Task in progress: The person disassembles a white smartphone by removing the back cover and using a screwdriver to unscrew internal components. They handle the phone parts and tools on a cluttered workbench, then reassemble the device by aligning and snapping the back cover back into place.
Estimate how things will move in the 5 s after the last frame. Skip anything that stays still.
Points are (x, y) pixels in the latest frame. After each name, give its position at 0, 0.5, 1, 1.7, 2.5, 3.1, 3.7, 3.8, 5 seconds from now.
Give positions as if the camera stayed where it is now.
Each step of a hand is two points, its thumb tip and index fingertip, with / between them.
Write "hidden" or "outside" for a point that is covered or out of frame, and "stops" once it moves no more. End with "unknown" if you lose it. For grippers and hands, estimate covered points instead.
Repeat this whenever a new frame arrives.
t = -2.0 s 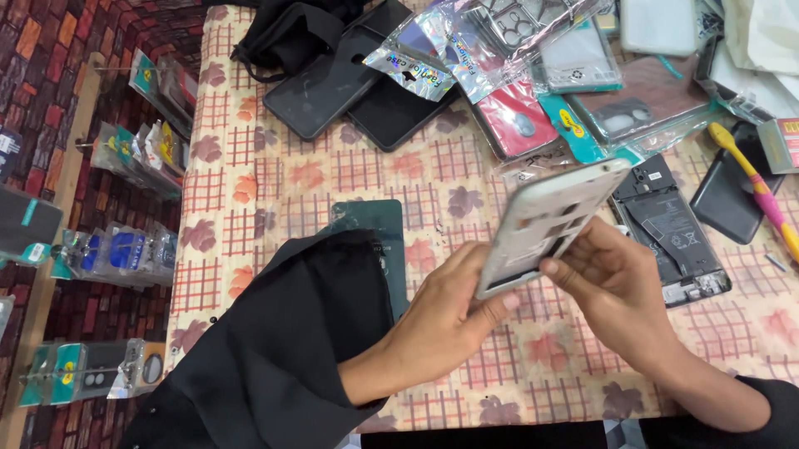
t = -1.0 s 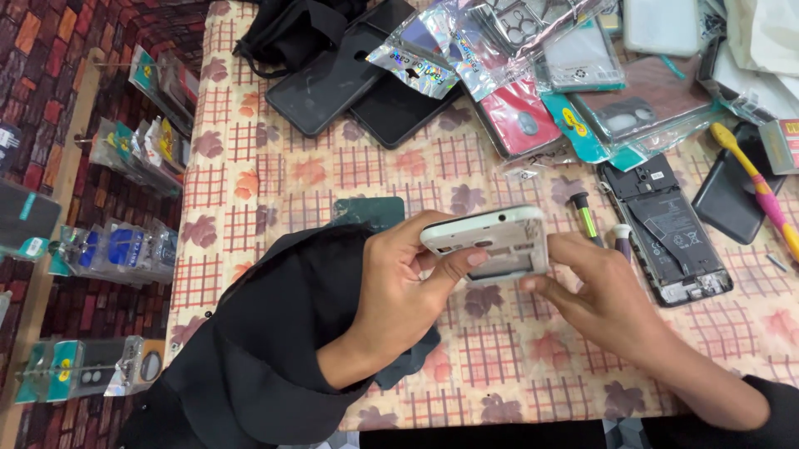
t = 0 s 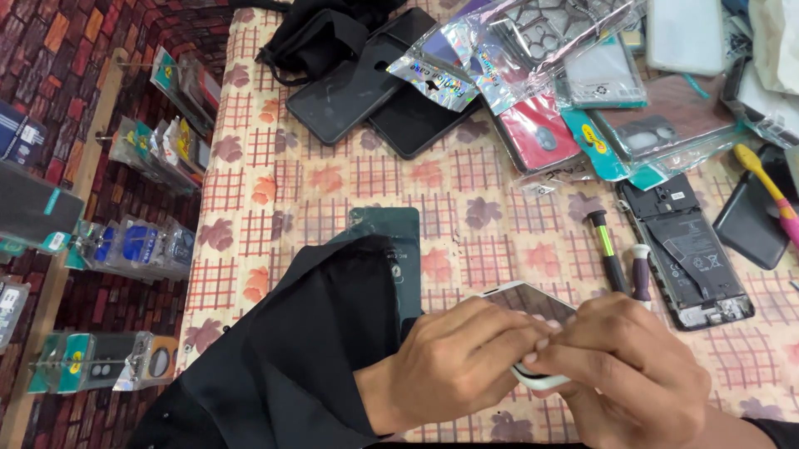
white smartphone: (534, 327) (523, 314) (566, 328) (517, 317) (465, 327) (471, 317) (523, 312) (523, 313) (549, 326)
purple and white screwdriver: (640, 277) (640, 277) (640, 277) (640, 277) (640, 277) (640, 277) (640, 277) (696, 273) (757, 281)
black phone back cover: (758, 215) (758, 215) (758, 215) (758, 215) (754, 204) (768, 200) (766, 217) stops
left hand: (527, 348)/(542, 327) (539, 350)/(546, 328) (541, 382)/(556, 324) (517, 336)/(518, 305) (490, 330)/(527, 346) (490, 300)/(544, 333) (511, 328)/(517, 287) (514, 329)/(517, 286) (482, 280)/(478, 260)
right hand: (550, 366)/(545, 347) (546, 372)/(551, 370) (607, 297)/(590, 282) (654, 242)/(668, 207) (725, 218)/(772, 204) (735, 218)/(761, 202) (624, 312)/(657, 281) (627, 309)/(659, 277) (732, 286)/(792, 258)

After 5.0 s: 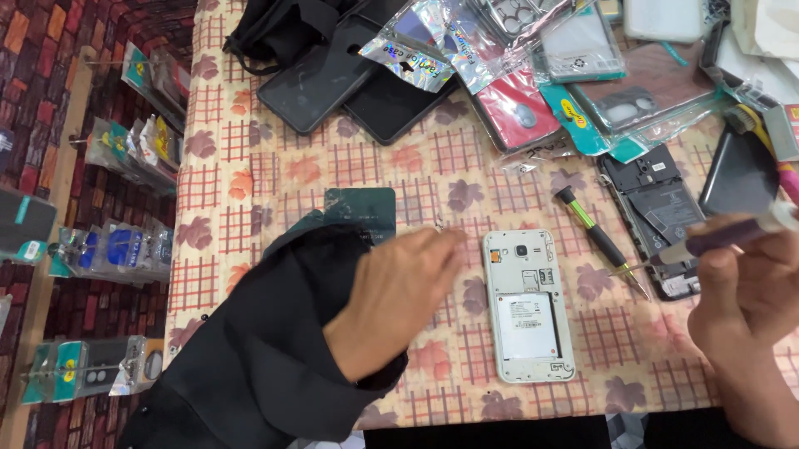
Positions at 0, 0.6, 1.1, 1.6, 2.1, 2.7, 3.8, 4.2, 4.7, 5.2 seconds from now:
purple and white screwdriver: (712, 239) (692, 261) (680, 269) (696, 269) (688, 267) (677, 264) (678, 257) (672, 257) stops
left hand: (458, 259)/(454, 239) (445, 238)/(434, 234) (491, 236)/(488, 230) (489, 237)/(496, 225) (498, 236)/(494, 227) (496, 235)/(494, 226) (483, 240)/(496, 225) (435, 216)/(450, 203) (433, 230)/(434, 224) (432, 226)/(433, 223)
right hand: (707, 251)/(765, 219) (680, 274)/(759, 259) (649, 271)/(714, 248) (649, 274)/(719, 251) (657, 273)/(723, 250) (654, 272)/(724, 254) (625, 277)/(713, 248) (625, 276)/(719, 246) (626, 277)/(712, 244) (626, 276)/(712, 243)

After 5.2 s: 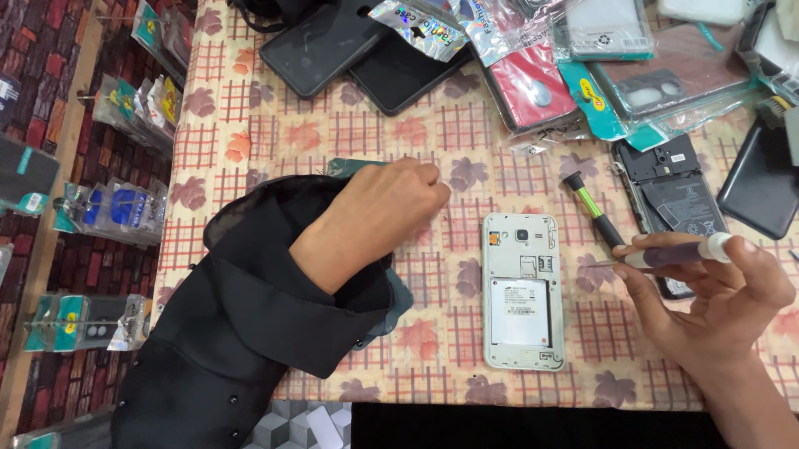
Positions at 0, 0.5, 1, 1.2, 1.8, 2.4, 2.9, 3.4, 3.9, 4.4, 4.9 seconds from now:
purple and white screwdriver: (662, 256) (721, 260) (645, 250) (641, 254) (639, 260) (656, 205) (616, 226) (635, 244) (638, 263) (640, 274) (643, 255)
left hand: (423, 209)/(423, 206) (506, 250)/(505, 245) (513, 259)/(514, 259) (514, 258)/(515, 259) (515, 260)/(516, 258) (515, 278)/(521, 260) (498, 286)/(519, 259) (523, 268)/(519, 245) (524, 269)/(526, 261) (523, 270)/(528, 261) (526, 272)/(524, 240)
right hand: (625, 274)/(721, 244) (648, 251)/(714, 223) (599, 255)/(739, 233) (596, 258)/(721, 237) (599, 261)/(700, 236) (628, 213)/(712, 182) (592, 236)/(660, 200) (611, 246)/(711, 221) (604, 268)/(711, 257) (609, 279)/(633, 250) (610, 261)/(714, 252)

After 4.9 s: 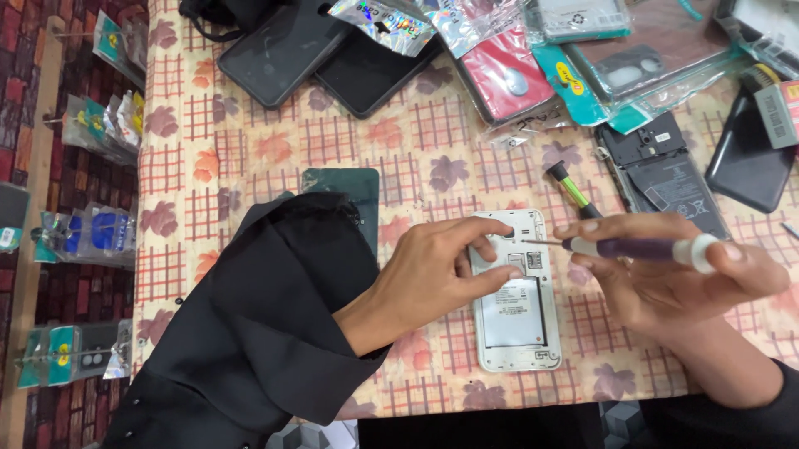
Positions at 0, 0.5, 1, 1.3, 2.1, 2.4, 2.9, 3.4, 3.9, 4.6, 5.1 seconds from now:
purple and white screwdriver: (624, 248) (595, 241) (590, 237) (588, 239) (559, 236) (555, 229) (543, 228) (559, 250) (568, 226) (610, 269) (634, 319)
left hand: (506, 273)/(503, 238) (469, 214)/(477, 209) (468, 212)/(475, 213) (466, 214)/(474, 212) (427, 186)/(422, 182) (396, 211)/(401, 202) (403, 213)/(397, 209) (418, 228)/(417, 210) (470, 246)/(464, 230) (484, 259)/(486, 239) (492, 266)/(490, 246)
right hand: (593, 254)/(696, 245) (574, 252)/(642, 222) (574, 248)/(638, 222) (573, 248)/(635, 222) (562, 245)/(587, 206) (568, 237)/(585, 205) (548, 257)/(573, 212) (542, 265)/(589, 236) (564, 250)/(608, 211) (557, 293)/(568, 247) (594, 333)/(598, 297)

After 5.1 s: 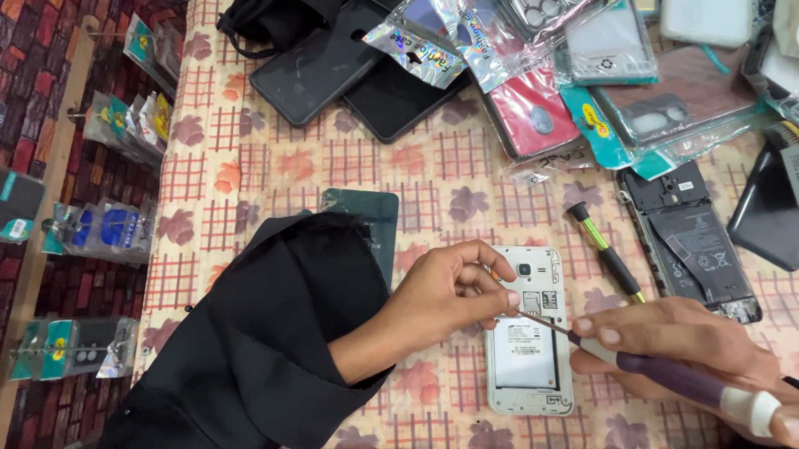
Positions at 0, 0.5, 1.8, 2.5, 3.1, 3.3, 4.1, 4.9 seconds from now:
purple and white screwdriver: (655, 369) (656, 359) (625, 236) (631, 224) (634, 200) (635, 199) (635, 202) (621, 218)
left hand: (512, 302)/(509, 281) (509, 298)/(513, 278) (482, 239)/(492, 235) (477, 242)/(492, 235) stops
right hand: (613, 379)/(620, 344) (623, 373)/(618, 332) (592, 256)/(673, 207) (599, 240)/(691, 182) (605, 219)/(694, 159) (604, 221)/(692, 161) (602, 220)/(692, 163) (594, 243)/(673, 177)

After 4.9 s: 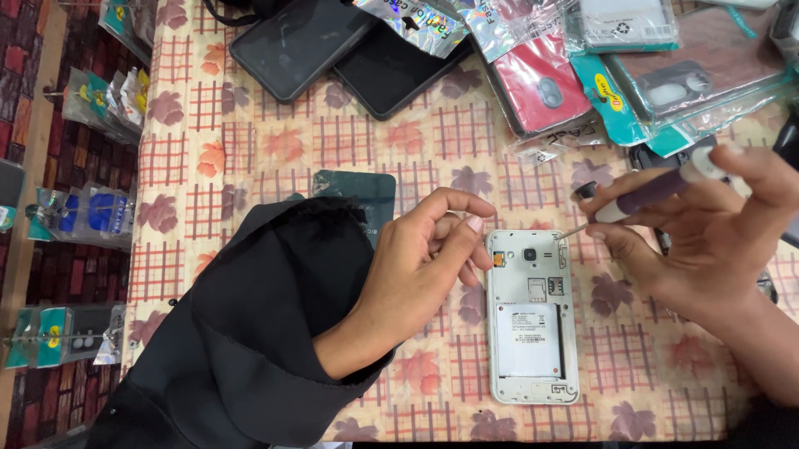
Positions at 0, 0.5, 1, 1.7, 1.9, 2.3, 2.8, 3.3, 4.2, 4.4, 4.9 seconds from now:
purple and white screwdriver: (640, 200) (623, 224) (628, 217) (628, 217) (625, 247) (621, 211) (630, 230) (679, 250) (672, 322) stops
left hand: (474, 224)/(491, 216) (471, 219)/(490, 207) (430, 215)/(434, 201) (430, 220)/(431, 213) (443, 227)/(442, 212) (459, 235)/(450, 224) (478, 236)/(469, 232) (514, 273)/(511, 280) (521, 290)/(523, 302) stops
right hand: (607, 227)/(707, 152) (607, 245)/(681, 201) (616, 253)/(692, 201) (604, 243)/(702, 211) (592, 254)/(688, 218) (614, 235)/(680, 207) (593, 242)/(692, 211) (624, 254)/(647, 227) (610, 327)/(622, 298) (631, 348)/(620, 302) (645, 349)/(629, 306)

